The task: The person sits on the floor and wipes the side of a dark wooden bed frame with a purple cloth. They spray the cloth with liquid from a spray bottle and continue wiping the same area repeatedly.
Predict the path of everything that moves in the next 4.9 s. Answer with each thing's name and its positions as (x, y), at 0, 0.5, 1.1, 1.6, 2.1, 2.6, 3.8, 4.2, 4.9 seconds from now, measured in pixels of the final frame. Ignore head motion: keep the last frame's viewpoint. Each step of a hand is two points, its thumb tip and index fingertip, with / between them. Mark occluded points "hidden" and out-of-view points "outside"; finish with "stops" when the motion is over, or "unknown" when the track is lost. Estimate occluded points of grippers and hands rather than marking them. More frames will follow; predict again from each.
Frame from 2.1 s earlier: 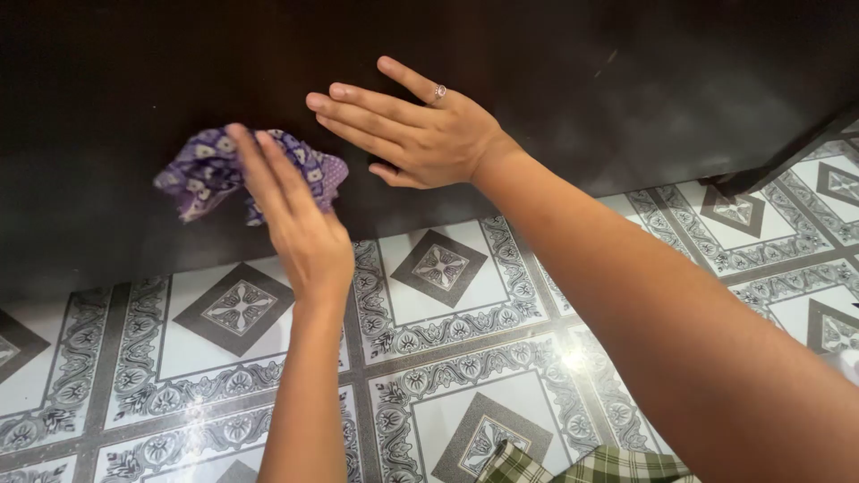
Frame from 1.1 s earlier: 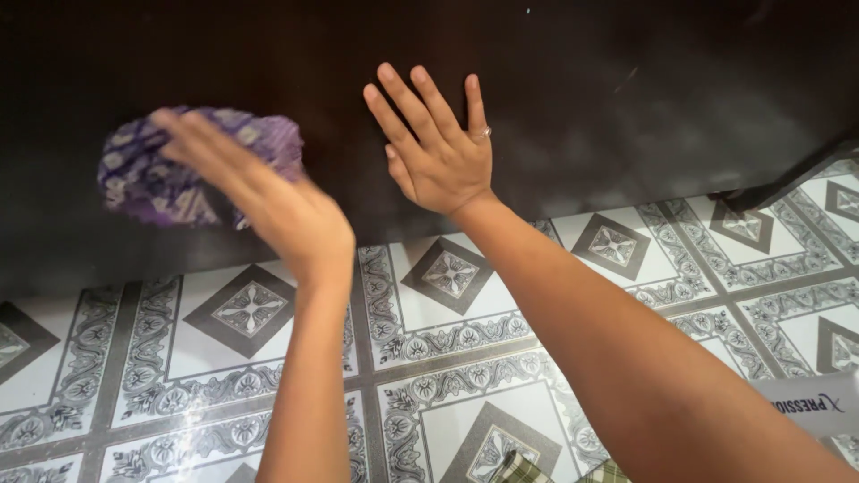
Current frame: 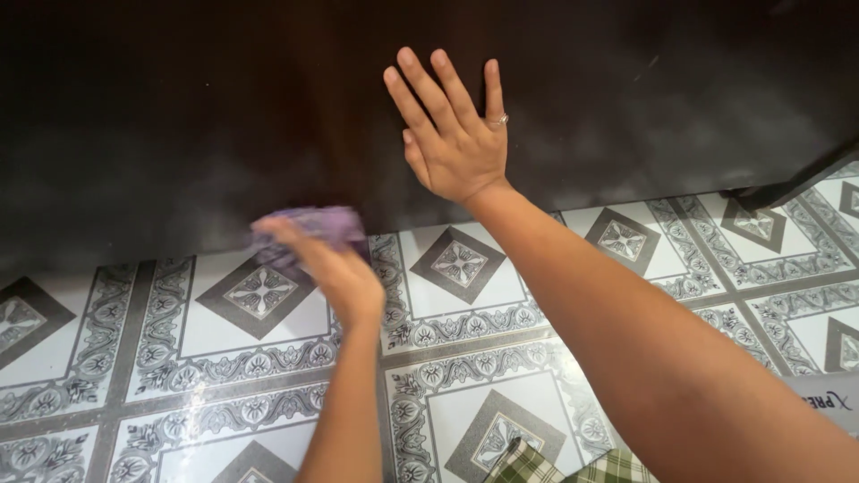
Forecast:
purple patterned cloth: (311, 236) (289, 236) (284, 182) (324, 172) (302, 187) (297, 135) (313, 113) (301, 125) (247, 136)
left hand: (333, 239)/(269, 222) (324, 234)/(261, 217) (326, 195)/(250, 170) (362, 192)/(315, 136) (350, 200)/(296, 151) (346, 162)/(320, 90) (377, 160)/(349, 79) (380, 152)/(341, 84) (331, 135)/(243, 78)
right hand: (419, 124)/(391, 70) (422, 117)/(396, 60) (415, 120)/(388, 63) (417, 122)/(392, 66) (412, 126)/(382, 70) (408, 128)/(384, 78) (417, 140)/(399, 88) stops

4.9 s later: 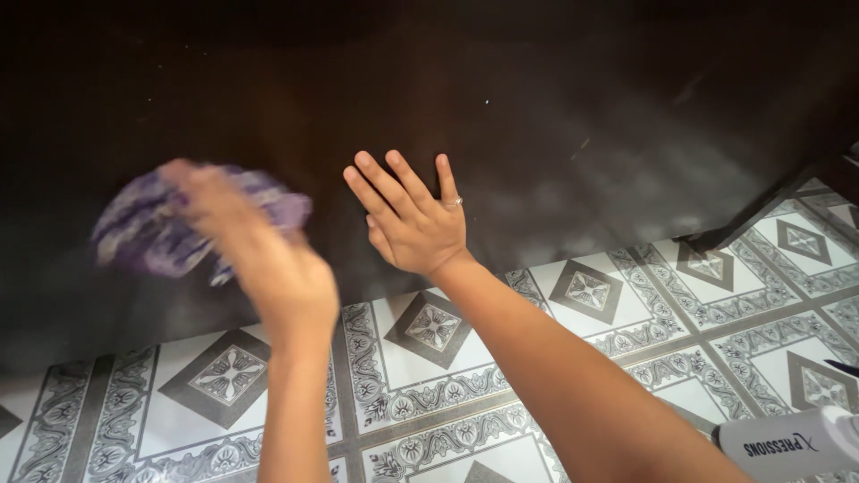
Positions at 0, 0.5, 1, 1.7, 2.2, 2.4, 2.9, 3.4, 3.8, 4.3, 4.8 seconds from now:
purple patterned cloth: (199, 220) (246, 182) (282, 243) (159, 283) (221, 222) (169, 218) (176, 199) (246, 182) (219, 238) (172, 242) (142, 248)
left hand: (285, 213)/(195, 171) (322, 205)/(294, 132) (335, 250)/(287, 197) (201, 239)/(105, 263) (277, 224)/(202, 183) (247, 206)/(143, 175) (231, 187)/(126, 198) (316, 195)/(287, 139) (281, 237)/(220, 197) (240, 229)/(165, 205) (209, 253)/(121, 219)
right hand: (375, 209)/(349, 168) (372, 208)/(355, 168) (374, 209)/(350, 167) (367, 215)/(340, 174) (374, 207)/(348, 166) (373, 207)/(348, 166) (373, 211)/(350, 171) (370, 218)/(352, 177) (375, 216)/(369, 171) stops

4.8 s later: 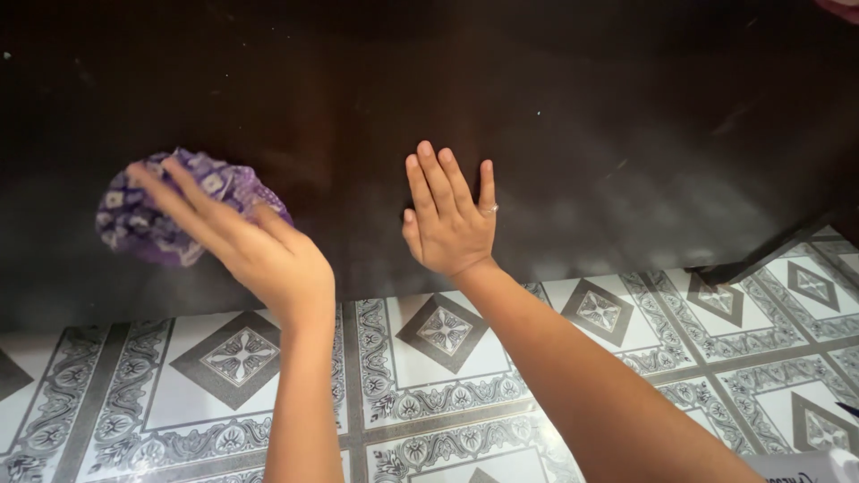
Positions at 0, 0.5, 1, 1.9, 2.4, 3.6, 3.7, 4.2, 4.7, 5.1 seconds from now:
purple patterned cloth: (191, 207) (213, 180) (190, 236) (298, 224) (322, 209) (305, 161) (304, 189) (347, 182) (323, 59) (385, 38)
left hand: (251, 221)/(178, 174) (296, 200)/(238, 145) (274, 232)/(212, 191) (323, 231)/(296, 187) (346, 235)/(335, 172) (359, 188)/(347, 128) (354, 211)/(344, 159) (380, 209)/(372, 161) (364, 114)/(376, 35) (416, 103)/(448, 20)
right hand: (412, 206)/(413, 155) (411, 206)/(413, 155) (409, 204)/(411, 152) (410, 201)/(411, 150) (407, 204)/(406, 154) (411, 201)/(408, 151) (414, 199)/(412, 150) (420, 210)/(423, 161) (434, 109)/(477, 29) (433, 95)/(467, 25)

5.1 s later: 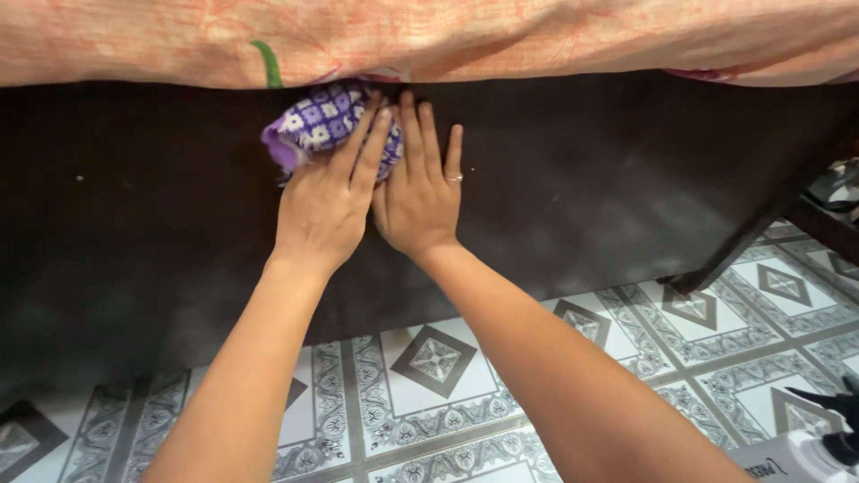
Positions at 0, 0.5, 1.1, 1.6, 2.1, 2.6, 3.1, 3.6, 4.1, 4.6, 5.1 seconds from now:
purple patterned cloth: (331, 131) (285, 115) (249, 137) (316, 258) (308, 232) (292, 283) (288, 300) (240, 312) (194, 311) (242, 284) (220, 309)
left hand: (367, 175)/(377, 112) (348, 143)/(327, 85) (323, 168)/(317, 120) (333, 281)/(338, 234) (332, 257)/(338, 209) (314, 309)/(317, 260) (303, 325)/(314, 276) (277, 322)/(243, 287) (261, 297)/(199, 284) (299, 296)/(251, 275) (289, 295)/(229, 285)
right hand: (380, 166)/(396, 111) (387, 170)/(407, 111) (397, 175)/(416, 117) (392, 168)/(409, 108) (393, 172)/(408, 114) (375, 224)/(357, 182) (358, 225)/(326, 197) (340, 282)/(302, 261) (349, 280)/(303, 259) (352, 309)/(343, 274) (366, 298)/(357, 265)

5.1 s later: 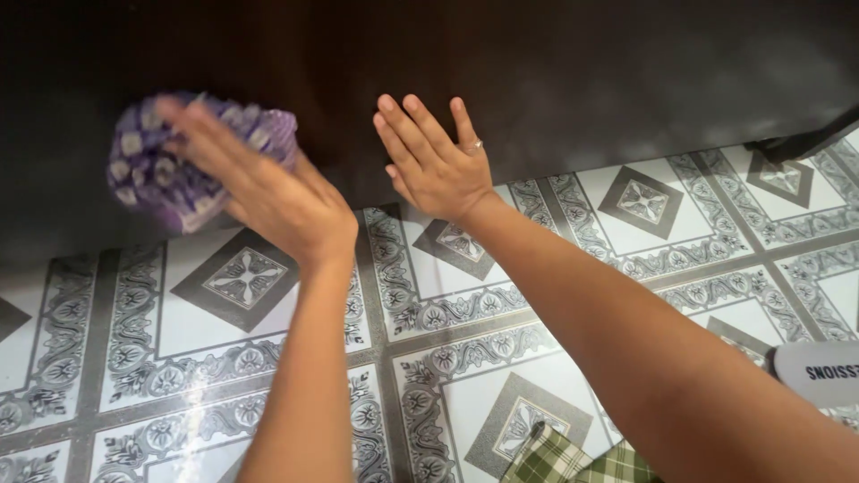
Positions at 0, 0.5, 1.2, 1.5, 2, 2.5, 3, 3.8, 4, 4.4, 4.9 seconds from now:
purple patterned cloth: (199, 158) (143, 186) (225, 188) (315, 202) (306, 157) (360, 175) (389, 184) outside outside outside outside
left hand: (292, 148)/(205, 125) (192, 159)/(114, 185) (308, 165)/(230, 144) (358, 217)/(330, 168) (369, 179)/(324, 123) (420, 219)/(407, 164) (391, 217)/(397, 171) outside outside outside (424, 33)/outside
right hand: (391, 159)/(380, 113) (391, 153)/(380, 105) (386, 162)/(374, 117) (382, 166)/(370, 120) (381, 186)/(382, 132) (429, 198)/(408, 169) (420, 225)/(417, 184) outside outside outside (484, 15)/outside

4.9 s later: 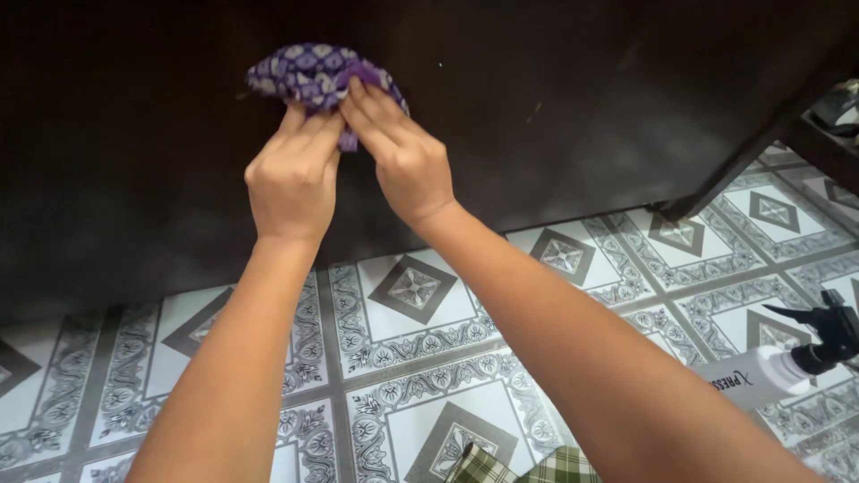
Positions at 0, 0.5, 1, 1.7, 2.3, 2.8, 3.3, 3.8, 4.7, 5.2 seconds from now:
purple patterned cloth: (329, 83) (341, 228) (353, 261) outside (380, 60) (391, 245) (408, 272) (438, 17) (447, 107) (441, 250)
left hand: (331, 139)/(338, 112) (334, 260)/(343, 246) (346, 299)/(352, 293) (372, 47)/outside (377, 98)/(381, 72) (372, 270)/(380, 256) (393, 297)/(400, 283) (403, 59)/(416, 34) (414, 145)/(434, 99) (417, 272)/(433, 253)
right hand: (373, 124)/(346, 91) (371, 250)/(353, 234) (379, 279)/(364, 267) (429, 30)/outside (419, 100)/(392, 52) (412, 270)/(391, 251) (428, 290)/(411, 275) (456, 51)/(437, 6) (449, 137)/(438, 107) (448, 273)/(436, 252)

